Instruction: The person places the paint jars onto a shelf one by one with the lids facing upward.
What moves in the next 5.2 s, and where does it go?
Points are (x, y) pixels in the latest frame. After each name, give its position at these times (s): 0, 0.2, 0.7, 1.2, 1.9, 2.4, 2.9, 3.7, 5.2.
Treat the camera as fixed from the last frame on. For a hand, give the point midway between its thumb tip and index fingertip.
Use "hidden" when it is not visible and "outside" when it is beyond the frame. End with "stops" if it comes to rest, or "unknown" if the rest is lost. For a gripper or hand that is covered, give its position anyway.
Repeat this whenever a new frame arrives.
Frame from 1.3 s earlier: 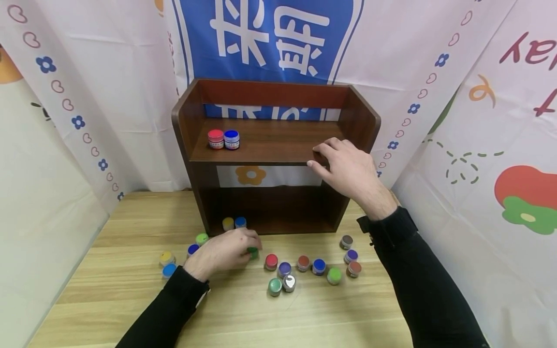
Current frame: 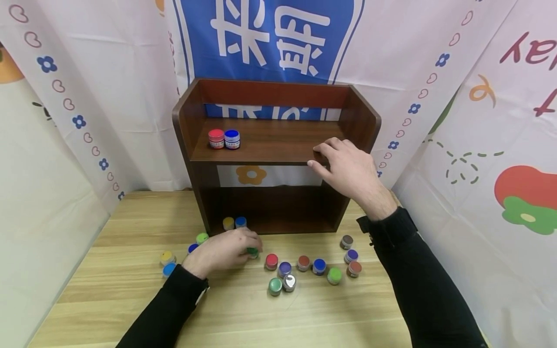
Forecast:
small paint jar with dark green lid: (252, 253) (252, 254) (253, 252) (255, 242) (259, 229) (256, 225) stops
left hand: (249, 254) (248, 256) (250, 253) (252, 244) (254, 229) (251, 223) (249, 224) (246, 231) (197, 250)

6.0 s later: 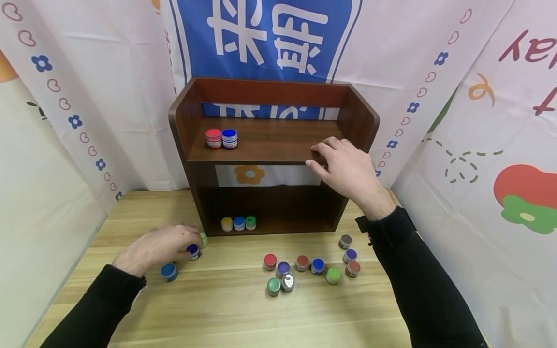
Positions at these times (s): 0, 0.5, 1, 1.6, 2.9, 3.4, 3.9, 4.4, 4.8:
paint jar with dark blue lid: (193, 251) (196, 253) (195, 254) (207, 247) (234, 200) (238, 178) (244, 155) (247, 139) (247, 141)
left hand: (191, 255) (194, 255) (195, 259) (205, 251) (230, 206) (233, 185) (238, 160) (242, 142) (240, 143)

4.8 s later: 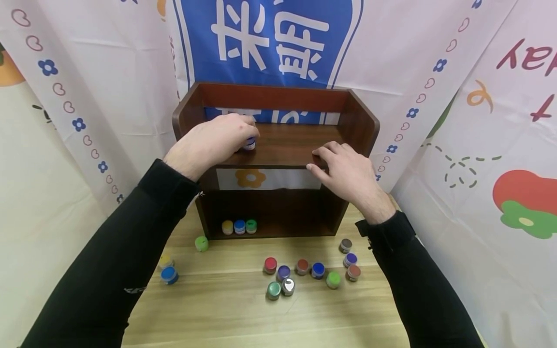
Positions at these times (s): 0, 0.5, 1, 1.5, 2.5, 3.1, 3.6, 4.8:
left hand: (242, 146) (242, 145) (237, 149) (229, 168) (215, 208) (210, 228) (207, 239) (198, 251)

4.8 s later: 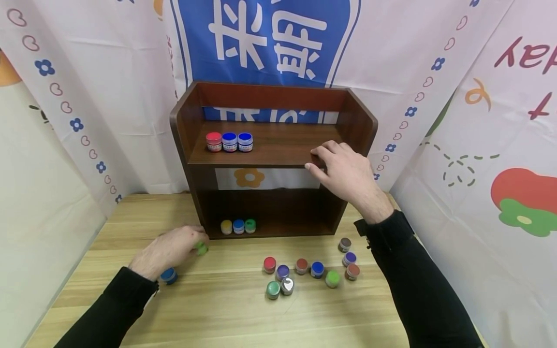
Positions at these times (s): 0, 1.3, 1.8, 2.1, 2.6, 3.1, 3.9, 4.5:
paint jar with lime green lid: (201, 248) (202, 254) (202, 255) (204, 255) (207, 249) (217, 233) (233, 206) (246, 185)
left hand: (197, 251) (203, 255) (200, 262) (203, 260) (207, 252) (216, 237) (229, 208) (239, 187)

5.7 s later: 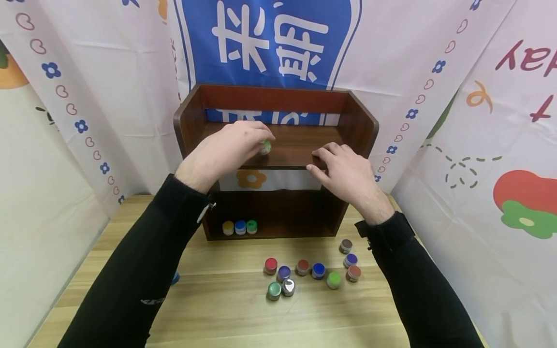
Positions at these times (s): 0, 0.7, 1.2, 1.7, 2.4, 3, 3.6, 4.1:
left hand: (261, 148) (262, 144) (261, 144) (256, 145) (239, 166) (224, 182) (217, 198) (210, 222)

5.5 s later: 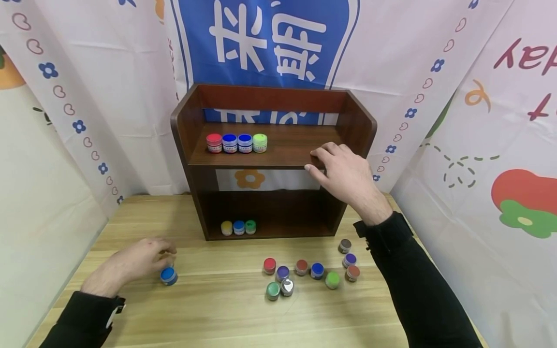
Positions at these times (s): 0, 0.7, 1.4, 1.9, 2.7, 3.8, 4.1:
small paint jar with yellow lid: (166, 260) (168, 260) (184, 257) (206, 253) (237, 245) (264, 228) (264, 228)
left hand: (167, 257) (165, 257) (181, 253) (205, 250) (237, 242) (261, 225) (261, 226)

